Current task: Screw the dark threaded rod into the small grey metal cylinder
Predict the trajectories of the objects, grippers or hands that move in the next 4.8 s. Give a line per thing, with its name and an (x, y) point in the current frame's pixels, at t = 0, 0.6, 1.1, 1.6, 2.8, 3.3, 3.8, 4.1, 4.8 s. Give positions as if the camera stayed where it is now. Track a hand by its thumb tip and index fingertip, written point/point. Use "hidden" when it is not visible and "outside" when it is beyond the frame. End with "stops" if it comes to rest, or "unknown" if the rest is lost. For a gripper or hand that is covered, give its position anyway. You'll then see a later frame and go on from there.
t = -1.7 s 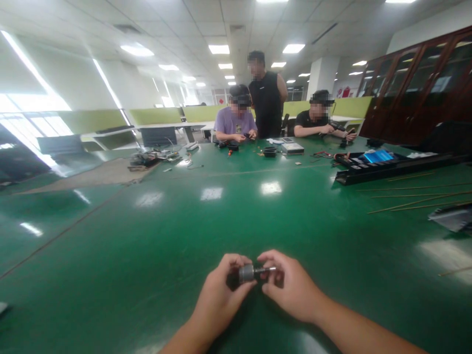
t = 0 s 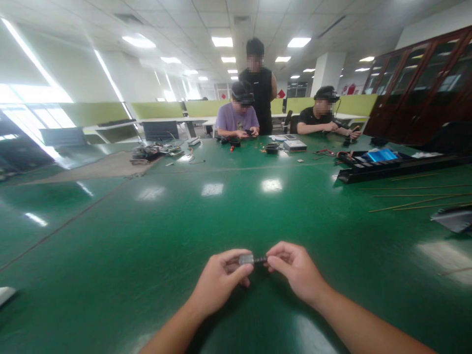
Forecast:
small grey metal cylinder with shaft: (246, 260) (247, 269) (251, 267) (251, 265) (251, 264) (250, 263) (250, 262) stops
dark threaded rod: (261, 260) (267, 266) (268, 265) (269, 263) (269, 264) (270, 263) (270, 261) stops
left hand: (253, 267)/(253, 258) (254, 281)/(249, 268) (257, 279)/(254, 265) (257, 269)/(256, 268) (257, 270)/(256, 265) (256, 268)/(255, 264) (255, 267)/(254, 262) (254, 266)/(253, 261) (253, 263)/(251, 259)
right hand: (267, 258)/(268, 260) (265, 279)/(258, 264) (263, 275)/(257, 266) (262, 274)/(259, 263) (264, 272)/(263, 268) (263, 270)/(264, 267) (264, 269)/(265, 266) stops

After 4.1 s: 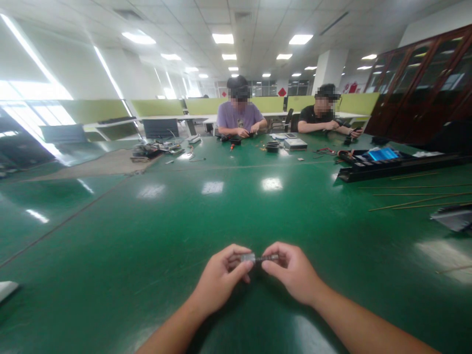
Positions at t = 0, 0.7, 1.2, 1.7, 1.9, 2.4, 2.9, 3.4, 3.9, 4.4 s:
left hand: (253, 263)/(251, 258) (251, 260)/(250, 256) (251, 259)/(250, 255) (250, 258)/(249, 255) (250, 258)/(249, 254) (250, 257)/(248, 255) (249, 256)/(248, 253) (249, 255)/(247, 253) stops

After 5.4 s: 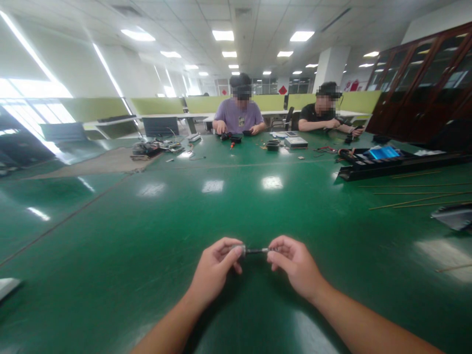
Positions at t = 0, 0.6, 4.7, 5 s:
small grey metal cylinder with shaft: (239, 251) (226, 238) hidden hidden
small grey metal cylinder with shaft: hidden hidden (166, 242) (254, 254)
dark threaded rod: hidden hidden (152, 235) (246, 250)
left hand: (243, 248)/(243, 248) (228, 236)/(220, 242) (198, 246)/(193, 235) (262, 261)/(260, 245)
right hand: (268, 255)/(269, 253) (283, 232)/(277, 244) (265, 251)/(254, 259) (269, 255)/(269, 247)

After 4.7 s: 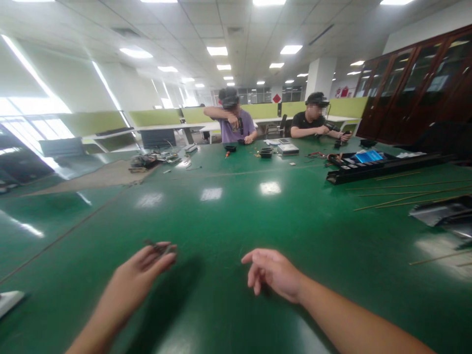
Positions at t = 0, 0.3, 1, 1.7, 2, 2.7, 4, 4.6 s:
small grey metal cylinder with shaft: (164, 250) (244, 258) (245, 265) (245, 264) (237, 259) (243, 261) stops
dark threaded rod: (151, 244) (237, 255) (247, 276) (252, 257) (248, 248) (259, 259) stops
left hand: (193, 252)/(188, 243) (251, 264)/(250, 250) (248, 269)/(249, 261) (250, 269)/(250, 257) (241, 260)/(248, 248) (248, 269)/(247, 257) stops
right hand: (252, 255)/(244, 262) (258, 258)/(258, 251) (257, 270)/(252, 259) (256, 269)/(252, 258) (257, 268)/(253, 255) (258, 269)/(254, 255) (253, 266)/(252, 262) (253, 266)/(252, 263)

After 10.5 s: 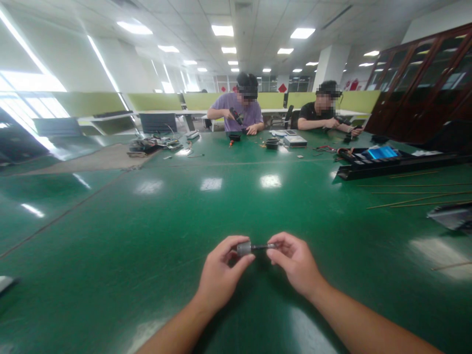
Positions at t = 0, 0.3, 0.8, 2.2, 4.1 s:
dark threaded rod: (270, 246) (271, 246) (273, 245) (276, 244) (254, 276)
left hand: (251, 255)/(250, 242) (251, 255)/(250, 242) (251, 254)/(250, 241) (251, 254)/(249, 242) (216, 283)/(215, 249)
right hand: (268, 252)/(269, 248) (269, 252)/(270, 248) (270, 251)/(271, 247) (271, 249)/(272, 245) (252, 286)/(247, 275)

